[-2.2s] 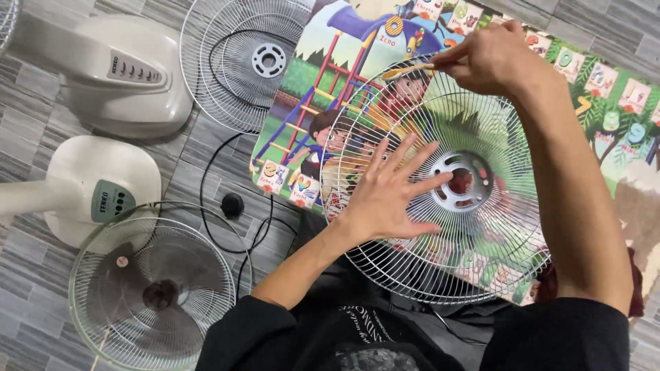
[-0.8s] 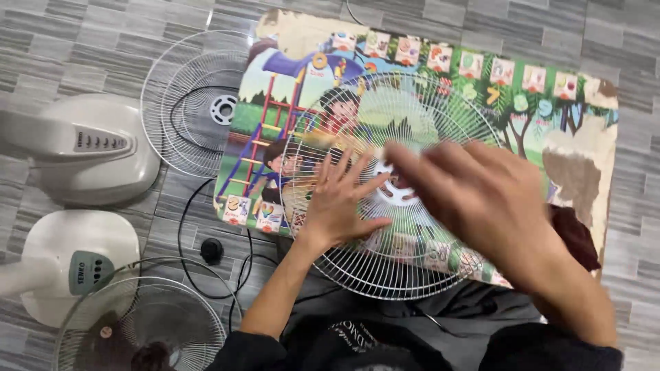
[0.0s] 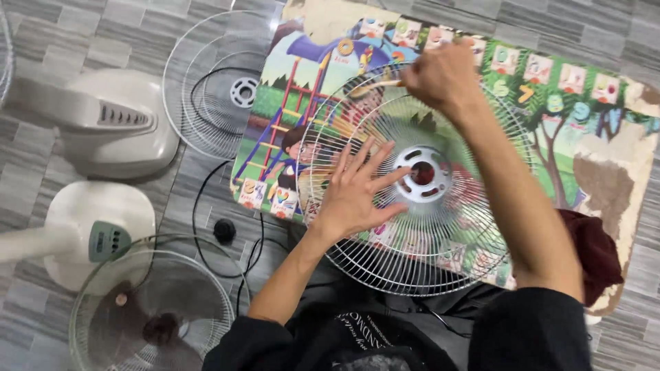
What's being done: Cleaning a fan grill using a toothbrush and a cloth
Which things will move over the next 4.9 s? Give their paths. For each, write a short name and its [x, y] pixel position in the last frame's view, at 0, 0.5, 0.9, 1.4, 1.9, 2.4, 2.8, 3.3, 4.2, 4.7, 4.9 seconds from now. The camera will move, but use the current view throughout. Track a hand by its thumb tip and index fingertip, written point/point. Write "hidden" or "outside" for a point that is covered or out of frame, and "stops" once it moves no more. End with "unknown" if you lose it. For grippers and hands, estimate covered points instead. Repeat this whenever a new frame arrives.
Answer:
white wire fan grill: [420, 175] [422, 171] [423, 173] [423, 172] [421, 176] [423, 173] [431, 176] [439, 176] [435, 181] [429, 227] [419, 224]
orange and white toothbrush: [390, 83] [393, 62] [389, 67] [520, 81] [465, 68] [550, 134] [553, 189] [563, 176] [487, 306] [451, 318] [425, 306]
left hand: [407, 209]/[407, 169] [407, 204]/[408, 167] [408, 204]/[407, 167] [412, 206]/[412, 167] [411, 207]/[412, 171] [416, 209]/[419, 172] [421, 212]/[425, 173] [432, 217]/[430, 178] [426, 220]/[426, 181] [322, 239]/[318, 230] [319, 253]/[321, 242]
right hand: [417, 60]/[428, 80] [411, 41]/[431, 64] [420, 43]/[424, 60] [539, 77]/[547, 79] [497, 53]/[505, 67] [578, 144]/[583, 155] [579, 205]/[582, 231] [580, 197]/[571, 213] [492, 325]/[481, 327] [460, 324]/[460, 328] [433, 314]/[438, 318]

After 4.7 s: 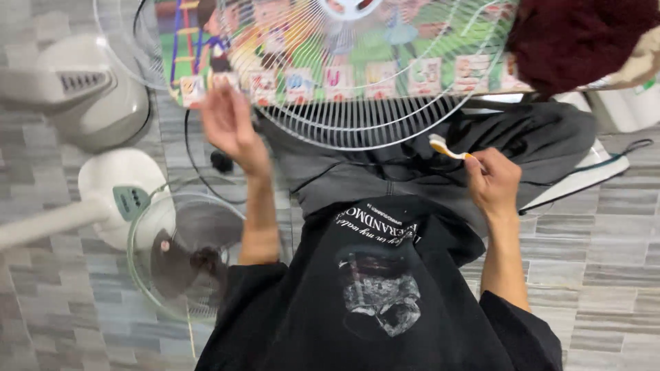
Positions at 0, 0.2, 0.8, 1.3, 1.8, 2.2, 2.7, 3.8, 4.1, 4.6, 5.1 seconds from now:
white wire fan grill: [353, 26] [372, 53] [365, 65] [366, 68] [369, 69] [367, 69] [360, 64] [353, 12] [353, 16] [350, 4] [354, 1]
orange and white toothbrush: [456, 155] [416, 148] [374, 146] [446, 133] [441, 134] [415, 140] [477, 137] [428, 173] [440, 156] [474, 110] [479, 106]
left hand: [247, 91]/[233, 79] [280, 128]/[283, 120] [288, 127]/[301, 126] [291, 129]/[301, 128] [294, 130]/[301, 133] [291, 129]/[302, 133] [290, 133]/[280, 122] [405, 158]/[420, 76] [403, 159]/[419, 80] [382, 130]/[418, 75] [378, 133]/[415, 79]
right hand: [466, 156]/[469, 162] [425, 151]/[436, 156] [392, 144]/[415, 148] [456, 127]/[479, 119] [449, 126]/[484, 125] [428, 133]/[465, 133] [493, 134]/[517, 140] [426, 182]/[426, 178] [430, 167]/[426, 165] [470, 120]/[459, 123] [474, 122]/[462, 129]

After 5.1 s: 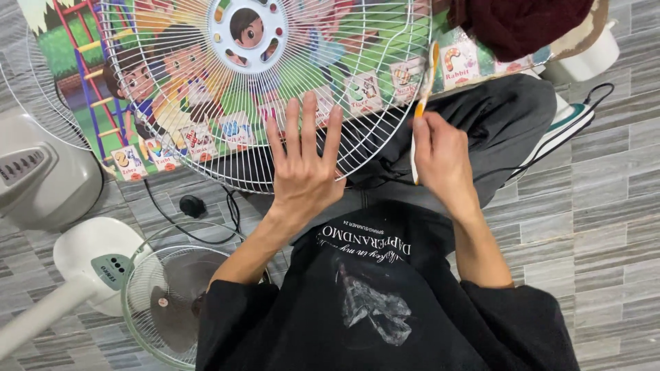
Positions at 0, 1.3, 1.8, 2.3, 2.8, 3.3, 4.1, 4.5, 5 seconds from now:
white wire fan grill: [252, 33] [251, 32] [249, 38] [236, 44] [230, 48] [237, 45] [240, 42] [237, 36] [219, 66]
orange and white toothbrush: [421, 108] [450, 4] outside [439, 33] [433, 39] outside outside outside outside
left hand: [322, 160]/[340, 103] [326, 166]/[339, 108] [305, 176]/[325, 125] [276, 191]/[297, 141] [273, 189]/[293, 142] [271, 185]/[289, 141] [273, 163]/[283, 129] [285, 182]/[279, 131] [193, 219]/[214, 203]
right hand: [419, 127]/[410, 134] [463, 32]/[470, 52] outside/[453, 25] [451, 58]/[456, 82] [450, 64]/[455, 86] outside outside outside outside

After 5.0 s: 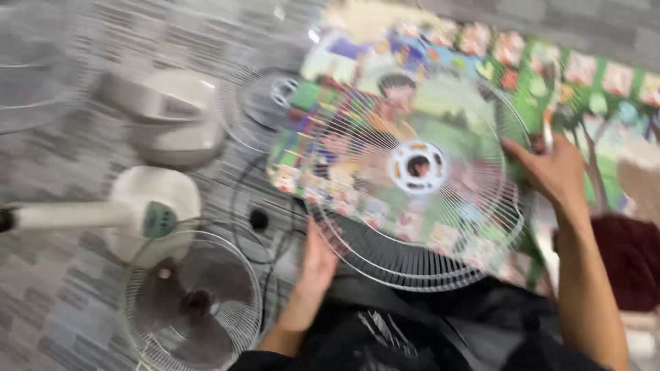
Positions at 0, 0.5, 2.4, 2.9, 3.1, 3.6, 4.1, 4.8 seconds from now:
white wire fan grill: [416, 170] [413, 178] [181, 122] [166, 138] [161, 129] [221, 128] [410, 169] [557, 220]
orange and white toothbrush: [550, 111] hidden [657, 202] [341, 103] [338, 161] outside hidden hidden
maroon cloth: [624, 261] [598, 277] [638, 219] [377, 96] [374, 136] outside outside outside
left hand: [307, 224]/[326, 226] [273, 215]/[294, 238] [181, 207]/[157, 198] [165, 240]/[194, 247] [186, 226]/[205, 235] [181, 224]/[183, 248] [262, 218]/[281, 243] [283, 161]/[312, 172]
right hand: [507, 151]/[533, 163] [598, 259]/[615, 266] [600, 218]/[633, 206] [359, 122]/[363, 110] [365, 164]/[365, 149] [641, 257]/outside unknown

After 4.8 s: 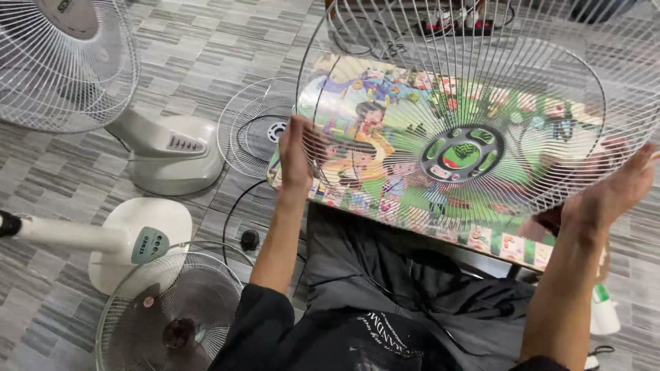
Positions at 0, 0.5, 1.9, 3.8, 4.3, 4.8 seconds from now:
white wire fan grill: [469, 129] [471, 122] [437, 101] [470, 122] [478, 129] [470, 134]
orange and white toothbrush: hidden [625, 117] [388, 26] hidden [593, 100] [607, 105]
left hand: [289, 123]/[308, 139] [316, 108]/[312, 133] [318, 89]/[307, 122] [336, 95]/[330, 128] [328, 107]/[320, 140] [317, 113]/[312, 142]
right hand: [646, 152]/[639, 139] [620, 129]/[598, 119] [405, 53]/[399, 13] unknown

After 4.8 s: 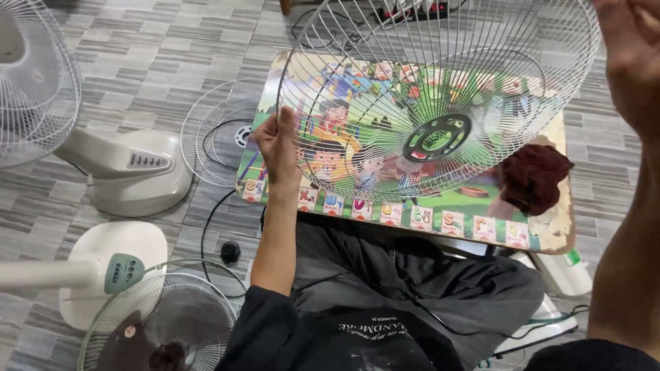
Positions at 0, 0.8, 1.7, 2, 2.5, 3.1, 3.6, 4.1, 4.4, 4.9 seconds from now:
white wire fan grill: [438, 113] [405, 109] [361, 115] [362, 105] [379, 102] [374, 125] [377, 124] [376, 127] stops
orange and white toothbrush: [561, 70] [578, 73] [491, 189] [469, 171] [433, 179] [359, 198] [342, 189] [329, 186] [340, 190] [338, 192]
left hand: [285, 110]/[285, 140] [258, 111]/[258, 124] [236, 120]/[245, 119] [236, 117]/[253, 149] [260, 101]/[268, 131] [260, 111]/[269, 128] [265, 109]/[272, 125] stops

